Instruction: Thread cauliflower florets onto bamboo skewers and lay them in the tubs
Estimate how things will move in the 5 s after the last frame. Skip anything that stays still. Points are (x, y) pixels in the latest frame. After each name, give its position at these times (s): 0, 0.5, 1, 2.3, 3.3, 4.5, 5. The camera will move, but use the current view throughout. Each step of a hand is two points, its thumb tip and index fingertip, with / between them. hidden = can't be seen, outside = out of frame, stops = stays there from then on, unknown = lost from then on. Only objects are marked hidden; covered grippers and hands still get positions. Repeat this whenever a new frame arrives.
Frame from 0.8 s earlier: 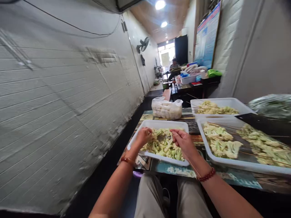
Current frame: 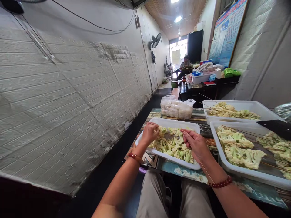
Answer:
bamboo skewer: (198, 159) (217, 143) (212, 146) (203, 150) (190, 159) stops
small white cauliflower floret: hidden hidden (163, 128) (190, 132) (168, 132) stops
left hand: (158, 131)/(160, 128) (158, 123)/(159, 121) (164, 129)/(164, 125) (189, 135)/(188, 136) (167, 131)/(167, 131) stops
right hand: (183, 132)/(180, 131) (202, 125)/(200, 122) (203, 122)/(202, 121) (194, 130)/(192, 131) (178, 142)/(174, 138) stops

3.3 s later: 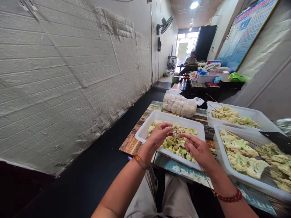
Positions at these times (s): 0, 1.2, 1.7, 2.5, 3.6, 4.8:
bamboo skewer: (196, 161) (197, 162) (196, 162) (199, 165) (197, 164) (203, 163)
small white cauliflower floret: (175, 130) (174, 128) (174, 129) (175, 132) (179, 132) (196, 130)
left hand: (175, 128)/(174, 128) (173, 127)/(172, 127) (174, 129)/(173, 129) (175, 132)/(173, 133) (177, 132)/(176, 135) (185, 145)/(187, 141)
right hand: (185, 141)/(179, 136) (184, 143)/(177, 136) (184, 143)/(178, 137) (183, 144)/(177, 141) (182, 142)/(178, 142) (192, 134)/(190, 134)

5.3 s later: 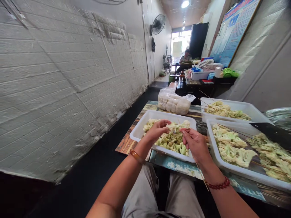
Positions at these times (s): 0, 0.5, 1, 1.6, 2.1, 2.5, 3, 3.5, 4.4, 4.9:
bamboo skewer: (195, 156) (194, 157) (190, 156) (189, 156) (189, 156) (190, 157) (190, 157) (189, 158) (191, 158) (192, 157)
small white cauliflower floret: (185, 125) (184, 126) (181, 126) (179, 127) (179, 127) (177, 129) (176, 130) (176, 130) (178, 130) (179, 129)
green-stemmed cauliflower floret: (172, 127) (171, 125) (168, 123) (167, 123) (164, 124) stops
left hand: (171, 131)/(174, 126) (170, 132)/(171, 120) (165, 127)/(168, 120) (167, 125)/(167, 118) (168, 126)/(166, 122) (167, 127)/(164, 122) (166, 127)/(164, 121) (165, 127)/(163, 121) (168, 127)/(166, 121) (166, 126)/(165, 122)
right hand: (183, 130)/(180, 132) (181, 131)/(179, 133) (179, 133)/(176, 134) (177, 134)/(174, 136) (177, 135)/(174, 135) (177, 135)/(174, 135) (177, 135)/(173, 137) (175, 138)/(174, 137) (175, 137)/(175, 143) (176, 137)/(176, 144)

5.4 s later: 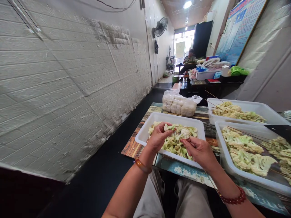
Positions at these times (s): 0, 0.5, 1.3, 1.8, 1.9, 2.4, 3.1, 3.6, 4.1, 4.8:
bamboo skewer: (199, 163) (198, 163) (198, 164) (194, 162) (194, 163) (195, 162) (199, 158) (202, 155) (205, 157) (198, 157)
small white cauliflower floret: (184, 134) (185, 134) (186, 132) (181, 133) (181, 134) (182, 134) (192, 130) (193, 129) (196, 128) (189, 131)
green-stemmed cauliflower floret: (169, 128) (171, 129) (176, 132) (172, 131) (172, 132) (174, 132) (184, 128) (191, 123) (195, 122) (186, 126)
pale green cauliflower floret: hidden hidden hidden hidden hidden hidden hidden hidden (191, 148) (167, 130)
left hand: (174, 132)/(171, 126) (173, 131)/(173, 127) (166, 123)/(175, 127) (174, 131)/(172, 133) (173, 130)/(170, 133) (177, 133)/(174, 136) (168, 124)/(169, 124) (187, 147)/(191, 150) (187, 149)/(192, 150) (171, 129)/(170, 128)
right hand: (182, 141)/(184, 149) (182, 141)/(184, 149) (183, 140)/(183, 145) (179, 142)/(178, 145) (179, 143)/(178, 145) (181, 142)/(183, 150) (189, 136)/(188, 137) (194, 135)/(189, 137) (195, 134)/(190, 138) (187, 139)/(184, 142)

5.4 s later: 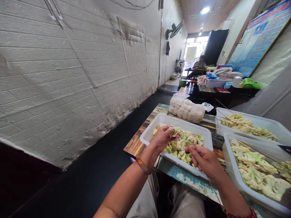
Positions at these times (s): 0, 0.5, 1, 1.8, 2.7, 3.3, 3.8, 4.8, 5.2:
bamboo skewer: (203, 171) (202, 172) (203, 171) (203, 170) (202, 171) (201, 165) (201, 167) (200, 163) (200, 162)
small white cauliflower floret: (183, 144) (182, 145) (183, 146) (185, 142) (181, 145) (184, 142) (180, 143) (186, 134) (188, 133)
green-stemmed cauliflower floret: (183, 137) (182, 138) (183, 139) (186, 137) (185, 140) (189, 138) (183, 137) (185, 130) (188, 129)
pale green cauliflower floret: (176, 132) (176, 132) (179, 133) (182, 134) (183, 135) (187, 133) (181, 133) (183, 127) (187, 126)
left hand: (177, 129)/(175, 129) (177, 130)/(176, 131) (179, 133)/(178, 134) (176, 127)/(182, 130) (182, 134)/(181, 139) (185, 135)/(181, 139) (180, 133)/(178, 135) (188, 135)/(183, 129) (191, 133)/(184, 129)
right hand: (189, 148)/(186, 153) (189, 148)/(186, 153) (189, 149)/(187, 155) (191, 148)/(188, 152) (190, 150)/(186, 154) (191, 149)/(188, 154) (188, 148)/(185, 149) (190, 143)/(187, 148) (192, 142)/(189, 147)

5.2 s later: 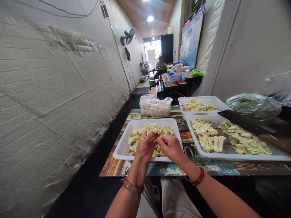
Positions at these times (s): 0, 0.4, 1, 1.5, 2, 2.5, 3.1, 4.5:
bamboo skewer: (169, 154) (173, 152) (173, 150) (178, 150) (175, 154) (175, 153) (175, 152) (182, 152)
small white cauliflower floret: (155, 133) (158, 130) (161, 128) (167, 127) (162, 131) (163, 132) (163, 134) (175, 128)
green-stemmed cauliflower floret: (153, 130) (157, 127) (160, 125) (166, 123) (161, 127) (161, 128) (163, 129) (173, 123)
pale green cauliflower floret: (151, 127) (155, 124) (158, 123) (164, 120) (158, 124) (158, 125) (162, 126) (171, 119)
left hand: (155, 133)/(151, 131) (157, 130)/(155, 129) (158, 128)/(159, 128) (168, 129)/(165, 127) (161, 126)/(156, 124) (156, 122)/(155, 121) (161, 124)/(160, 127) (153, 142)/(156, 144)
right hand: (159, 139)/(158, 146) (161, 137)/(160, 143) (164, 135)/(165, 143) (168, 132)/(168, 140) (164, 136)/(167, 146) (165, 135)/(166, 146) (165, 136)/(165, 144) (174, 134)/(173, 137)

